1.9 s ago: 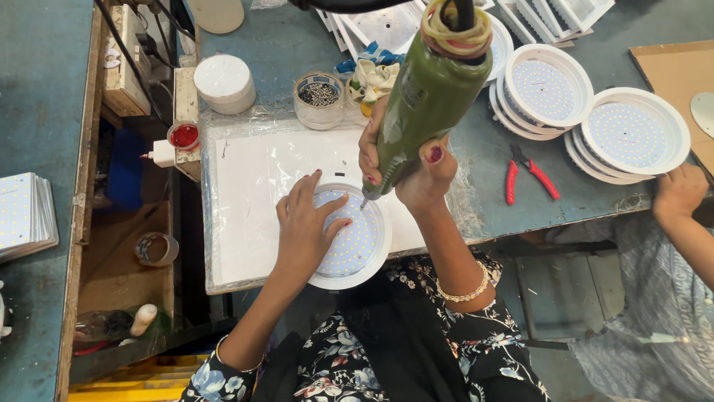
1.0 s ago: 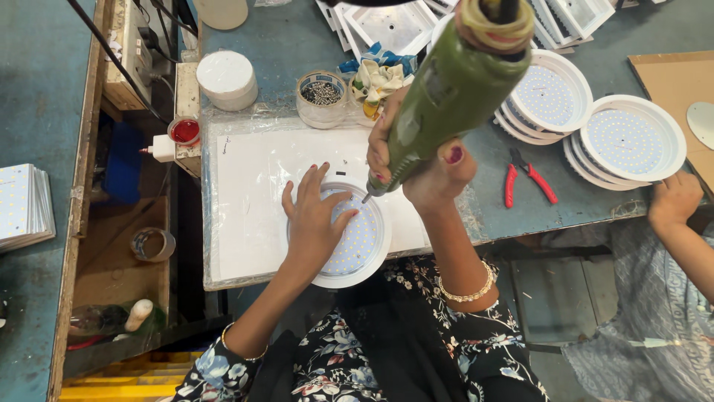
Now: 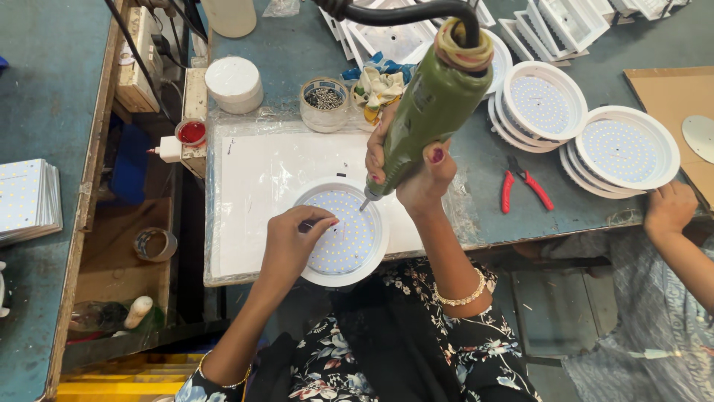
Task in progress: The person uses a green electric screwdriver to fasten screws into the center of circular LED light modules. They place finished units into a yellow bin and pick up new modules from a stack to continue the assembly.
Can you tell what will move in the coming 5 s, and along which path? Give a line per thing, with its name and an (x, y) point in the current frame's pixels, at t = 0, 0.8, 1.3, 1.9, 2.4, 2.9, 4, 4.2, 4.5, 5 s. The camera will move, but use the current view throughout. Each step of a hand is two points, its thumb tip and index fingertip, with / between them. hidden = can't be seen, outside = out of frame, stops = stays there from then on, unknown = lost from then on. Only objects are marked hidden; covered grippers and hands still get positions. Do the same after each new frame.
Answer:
green electric screwdriver: (430, 112) (449, 104) (469, 104) (478, 107) (477, 107) (436, 110) (417, 125) (435, 106) (526, 92) (481, 98)
left hand: (332, 222)/(330, 215) (344, 222)/(351, 194) (354, 223)/(359, 191) (359, 224)/(363, 204) (358, 222)/(365, 197) (292, 213)/(278, 207) (295, 213)/(285, 222) (295, 213)/(285, 223) (291, 212)/(281, 222) (289, 212)/(279, 210)
right hand: (436, 150)/(387, 129) (466, 143)/(396, 126) (500, 151)/(406, 134) (516, 149)/(412, 133) (515, 152)/(412, 134) (440, 150)/(388, 128) (419, 168)/(376, 141) (453, 145)/(388, 134) (556, 123)/(471, 104) (491, 123)/(448, 101)

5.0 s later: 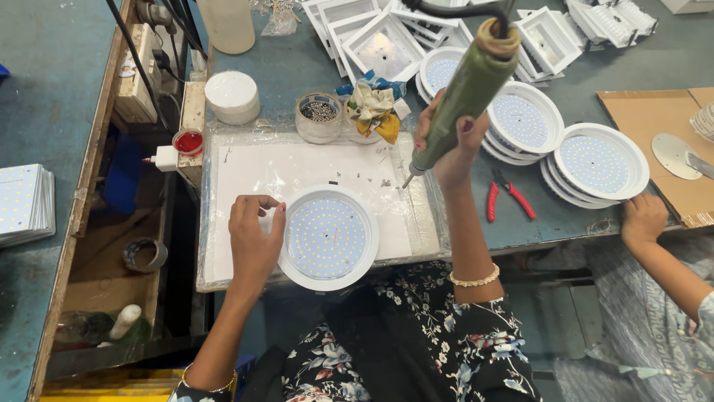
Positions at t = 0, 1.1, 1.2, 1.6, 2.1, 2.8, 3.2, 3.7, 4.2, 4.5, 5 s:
green electric screwdriver: (463, 100) (501, 106) (495, 109) (417, 96) (331, 96) (325, 104) (331, 103) (441, 65) (466, 75) (472, 84) (486, 96)
left hand: (285, 209)/(275, 208) (367, 236)/(364, 232) (363, 238)/(359, 234) (319, 224)/(314, 211) (291, 215)/(284, 224) (293, 210)/(288, 221) (294, 210)/(289, 222) (293, 212)/(286, 223) (288, 196)/(280, 192) (383, 185)/(379, 181) (386, 183)/(382, 182)
right hand: (472, 122)/(435, 105) (563, 145)/(441, 131) (556, 143)/(437, 133) (441, 135)/(361, 122) (336, 129)/(304, 121) (332, 140)/(296, 128) (338, 137)/(302, 127) (462, 94)/(399, 86) (476, 99)/(436, 89) (481, 117)/(438, 99) (493, 127)/(450, 103)

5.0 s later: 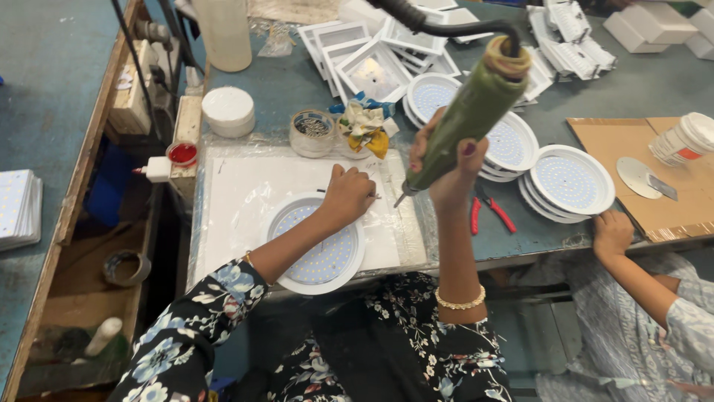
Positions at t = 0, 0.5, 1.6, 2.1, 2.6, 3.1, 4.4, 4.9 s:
green electric screwdriver: (466, 117) (464, 125) (447, 150) (443, 146) (451, 149) (444, 148) (389, 160) (386, 164)
round white LED module: (314, 243) (314, 243) (314, 243) (314, 243) (314, 243) (327, 239) (331, 230) (329, 229)
left hand: (373, 199)/(369, 198) (375, 199)/(370, 195) (354, 272)/(353, 266) (350, 275)/(340, 270) (330, 263)/(321, 245) (289, 236)/(281, 236) (294, 217)/(290, 237) (294, 216)/(291, 235)
right hand: (473, 145)/(434, 124) (476, 151)/(432, 129) (488, 181)/(394, 173) (478, 183)/(389, 173) (490, 179)/(395, 178) (477, 178)/(401, 174) (408, 180)/(348, 178) (402, 184)/(345, 185)

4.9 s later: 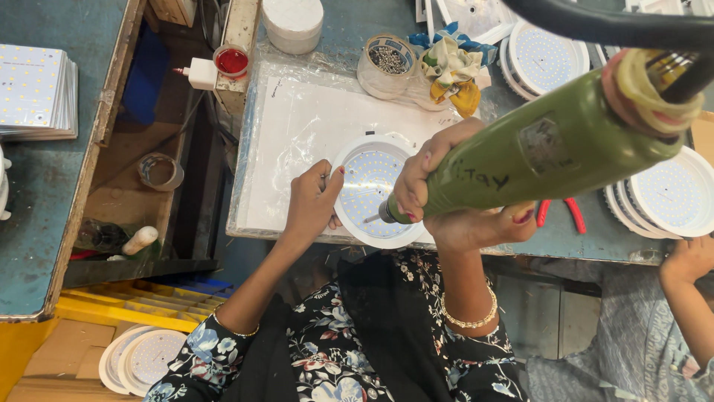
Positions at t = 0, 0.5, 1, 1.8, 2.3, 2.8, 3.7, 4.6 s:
green electric screwdriver: (519, 159) (591, 141) (579, 148) (589, 167) (583, 179) (561, 64) (555, 64) (551, 55)
right hand: (545, 198)/(441, 165) (639, 192)/(521, 156) (616, 189)/(509, 159) (640, 202)/(527, 166) (625, 214)/(514, 173) (604, 96)/(508, 79) (586, 89)/(499, 74) (574, 94)/(474, 71)

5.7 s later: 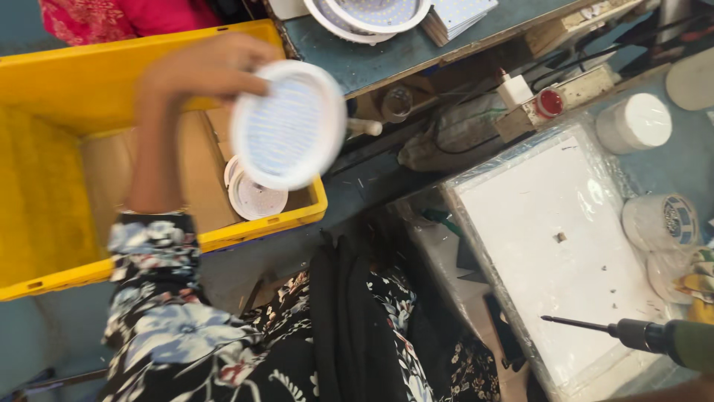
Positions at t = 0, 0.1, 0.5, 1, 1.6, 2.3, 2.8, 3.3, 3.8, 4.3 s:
green electric screwdriver: (694, 334) (686, 334) (664, 332) (672, 355) outside outside stops
round white LED module: (288, 125) (224, 112) (233, 211) (246, 205) hidden hidden hidden hidden hidden hidden
round white LED module: outside outside outside outside outside outside outside (516, 309) (502, 304) (496, 303)
left hand: (260, 96)/(268, 88) (202, 84)/(193, 82) (219, 190)/(219, 198) (219, 198)/(219, 199) (408, 227)/(416, 233) (483, 253)/(489, 254) (478, 242)/(485, 245) (497, 237)/(496, 239) (518, 262)/(530, 245) (484, 323)/(548, 303)

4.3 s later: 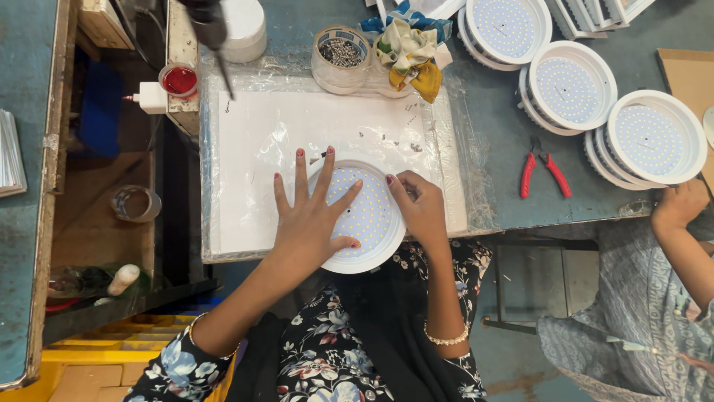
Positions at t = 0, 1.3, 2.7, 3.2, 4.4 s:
left hand: (355, 252)/(364, 184) (354, 250)/(365, 186) (375, 236)/(342, 180) (378, 230)/(331, 182) (365, 243)/(343, 185)

